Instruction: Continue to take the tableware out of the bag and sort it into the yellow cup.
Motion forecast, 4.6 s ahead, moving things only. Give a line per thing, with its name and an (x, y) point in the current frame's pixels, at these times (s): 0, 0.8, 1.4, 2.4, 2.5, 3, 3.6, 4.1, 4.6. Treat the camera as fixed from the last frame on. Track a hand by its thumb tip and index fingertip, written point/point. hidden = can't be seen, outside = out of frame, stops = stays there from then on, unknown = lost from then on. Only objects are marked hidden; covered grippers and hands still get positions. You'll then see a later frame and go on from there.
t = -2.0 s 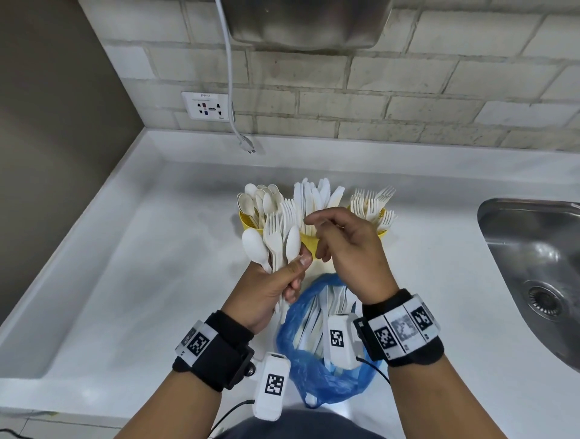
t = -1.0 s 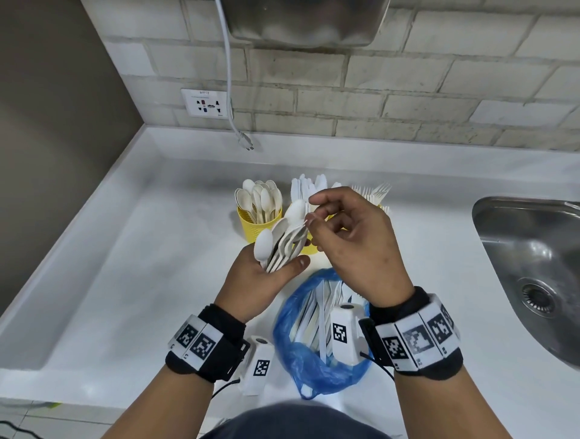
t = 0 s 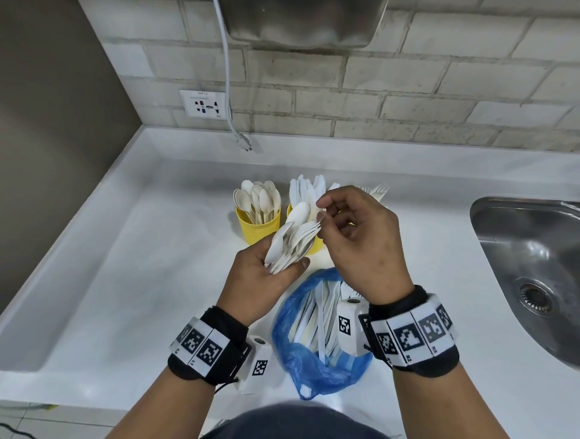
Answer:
bunch of white plastic forks: hidden (336, 211) (391, 198) (355, 213) (343, 218) (341, 216) (350, 202) (420, 196) (342, 222)
left hand: (304, 260)/(302, 241) (310, 265)/(307, 241) (314, 267)/(319, 252) (309, 247)/(315, 261) (311, 246)/(307, 271) (302, 243)/(308, 269) (308, 250)/(319, 265) (291, 236)/(318, 249) (299, 238)/(305, 257)
right hand: (326, 215)/(320, 205) (352, 190)/(341, 190) (370, 196)/(360, 182) (322, 219)/(333, 223) (315, 224)/(319, 228) (315, 215)/(308, 222) (358, 180)/(332, 209) (421, 170)/(407, 195) (312, 222)/(311, 238)

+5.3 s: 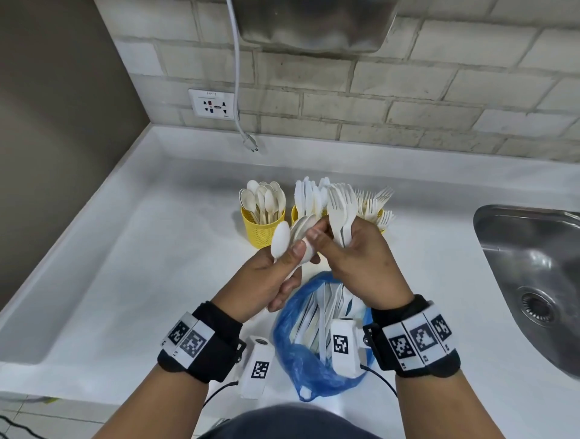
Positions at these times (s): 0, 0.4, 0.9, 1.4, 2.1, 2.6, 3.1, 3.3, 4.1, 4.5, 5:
bunch of white plastic spoons: (292, 247) (296, 251) (285, 250) (291, 253) (290, 251) (275, 248) (261, 245) (248, 221) (260, 195) (263, 200) (266, 200)
bunch of white plastic forks: (343, 230) (346, 225) (339, 232) (349, 228) (331, 230) (310, 227) (366, 230) (374, 239) (388, 242) (387, 237) (379, 238)
left hand: (302, 238)/(318, 270) (318, 267)/(320, 243) (317, 264)/(316, 264) (285, 227)/(310, 250) (279, 229)/(301, 241) (284, 258)/(277, 278) (279, 255)/(279, 248) (266, 228)/(264, 220) (267, 205)/(259, 197) (270, 206)/(262, 172) (275, 201)/(264, 178)
right hand: (312, 227)/(314, 243) (320, 220)/(319, 225) (309, 230)/(307, 230) (322, 219)/(320, 230) (308, 224)/(296, 221) (287, 220)/(279, 220) (342, 211)/(342, 245) (361, 214)/(351, 249) (372, 234)/(359, 246) (371, 230)/(360, 241) (364, 230)/(354, 240)

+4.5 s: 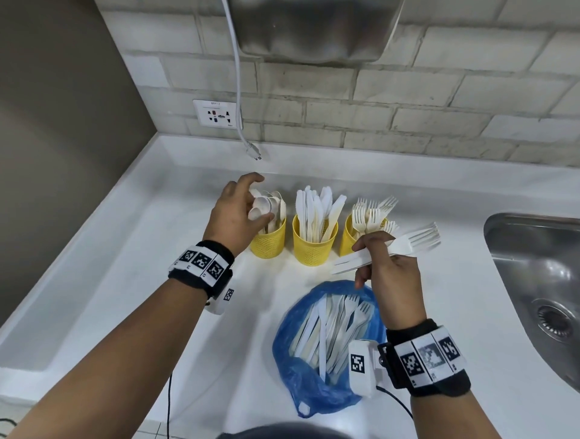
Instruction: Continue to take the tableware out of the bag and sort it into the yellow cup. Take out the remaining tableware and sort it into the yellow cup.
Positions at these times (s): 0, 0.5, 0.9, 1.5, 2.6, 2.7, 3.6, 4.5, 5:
bunch of white plastic forks: (388, 250) (380, 250) (385, 251) (400, 220) hidden hidden hidden hidden hidden
blue plastic bag: (326, 348) (326, 348) (326, 348) (326, 348) (326, 348) (326, 348) (326, 348) (329, 335) (336, 332)
bundle of white plastic forks and knives: (330, 332) (330, 332) (330, 332) (330, 332) (330, 332) (330, 332) (330, 332) (330, 332) (340, 322)
left hand: (270, 216)/(262, 182) (275, 211)/(265, 187) (284, 231)/(260, 180) (310, 249)/(316, 244) (311, 249)/(317, 243) (312, 250)/(318, 242) (323, 288)/(321, 265) (332, 349)/(304, 319) (349, 347)/(311, 313)
right hand: (371, 243)/(360, 253) (364, 242)/(354, 252) (369, 241)/(363, 249) (383, 211)/(386, 227) (360, 218)/(380, 188) (357, 231)/(393, 193) (372, 257)/(400, 223) (367, 360)/(373, 369) (372, 368)/(352, 345)

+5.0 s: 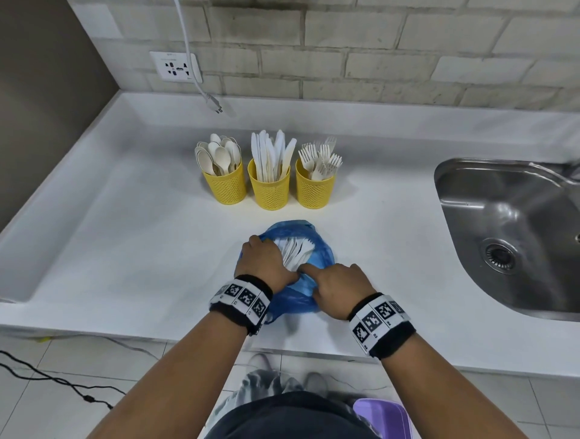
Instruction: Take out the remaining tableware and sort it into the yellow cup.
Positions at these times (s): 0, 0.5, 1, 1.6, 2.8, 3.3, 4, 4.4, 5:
blue plastic bag: (297, 270) (298, 268) (307, 267) (311, 257) (312, 265) (315, 268) (313, 277) stops
bundle of white plastic forks and knives: (294, 254) (303, 250) (305, 255) (312, 251) (269, 220) (233, 193) (324, 205) (315, 197) (302, 200)
left hand: (299, 272)/(268, 248) (285, 269)/(276, 241) (299, 273)/(293, 246) (309, 264)/(302, 251) (281, 226)/(280, 218) (255, 177)/(254, 175) (346, 220)/(341, 206) (339, 205)/(326, 187) (320, 216)/(323, 203)
right hand: (315, 285)/(300, 269) (319, 289)/(310, 268) (331, 240)/(330, 233) (348, 224)/(338, 227) (368, 244)/(367, 249) (368, 233)/(380, 221) (320, 211)/(300, 199) (323, 199)/(297, 195) (329, 211)/(312, 206)

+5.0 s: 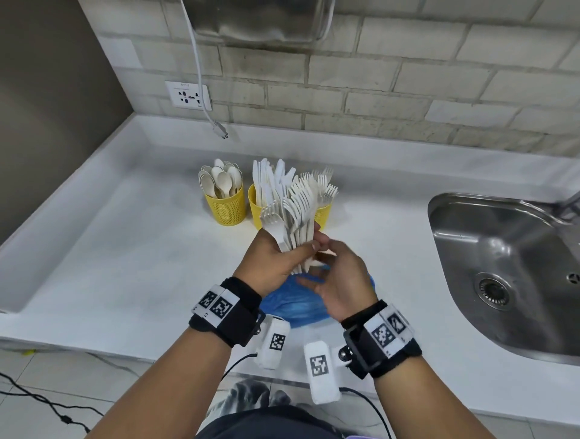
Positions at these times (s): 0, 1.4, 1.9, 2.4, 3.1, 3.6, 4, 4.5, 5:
bundle of white plastic forks and knives: (295, 228) (237, 209) (231, 210) (226, 208) (231, 218) (227, 227) (225, 229) (224, 227) (224, 221)
bunch of white plastic knives: hidden hidden (257, 201) (259, 195) (280, 173) (271, 179) (275, 176) (297, 164) (268, 169)
left hand: (313, 244)/(315, 232) (252, 224)/(260, 214) (243, 226)/(252, 213) (239, 225)/(244, 217) (242, 239)/(252, 226) (234, 250)/(245, 235) (231, 252)/(243, 235) (232, 246)/(241, 232) (234, 239)/(246, 224)
right hand: (322, 239)/(306, 234) (255, 205)/(252, 190) (258, 202)/(258, 201) (266, 182)/(260, 188) (266, 169)/(259, 172) (252, 178)/(247, 173) (253, 177)/(252, 178) (282, 159)/(279, 158) (270, 159)/(249, 167)

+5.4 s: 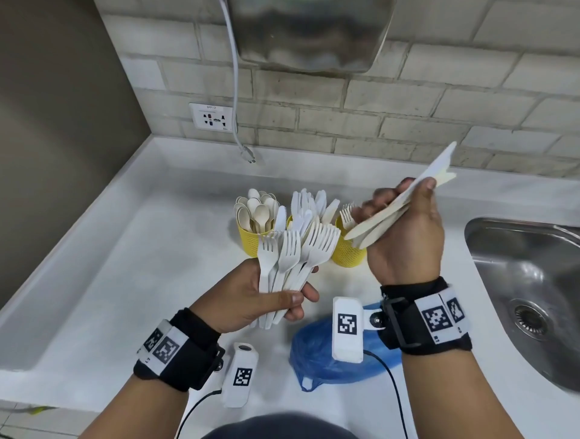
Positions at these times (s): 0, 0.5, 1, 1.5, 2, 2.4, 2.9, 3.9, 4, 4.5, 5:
bunch of white plastic knives: (401, 200) (349, 213) (346, 220) (350, 217) (368, 206) (344, 219) (350, 222) (365, 225) (366, 225) (402, 217) (422, 211)
left hand: (298, 292)/(309, 276) (300, 284)/(309, 269) (301, 286)/(311, 263) (302, 283)/(311, 262) (298, 282)/(305, 266) (300, 286)/(305, 268) (302, 288)/(310, 272) (304, 293)/(315, 281) (304, 292)/(314, 280) (301, 287)/(311, 279) (301, 286)/(312, 273)
right hand: (426, 177)/(399, 189) (315, 223)/(333, 218) (309, 225)/(324, 221) (323, 226)/(332, 214) (340, 209)/(350, 211) (316, 228)/(327, 235) (320, 230)/(328, 236) (333, 228)/(347, 243) (335, 225)/(353, 245) (409, 195)/(401, 201) (437, 175)/(420, 197)

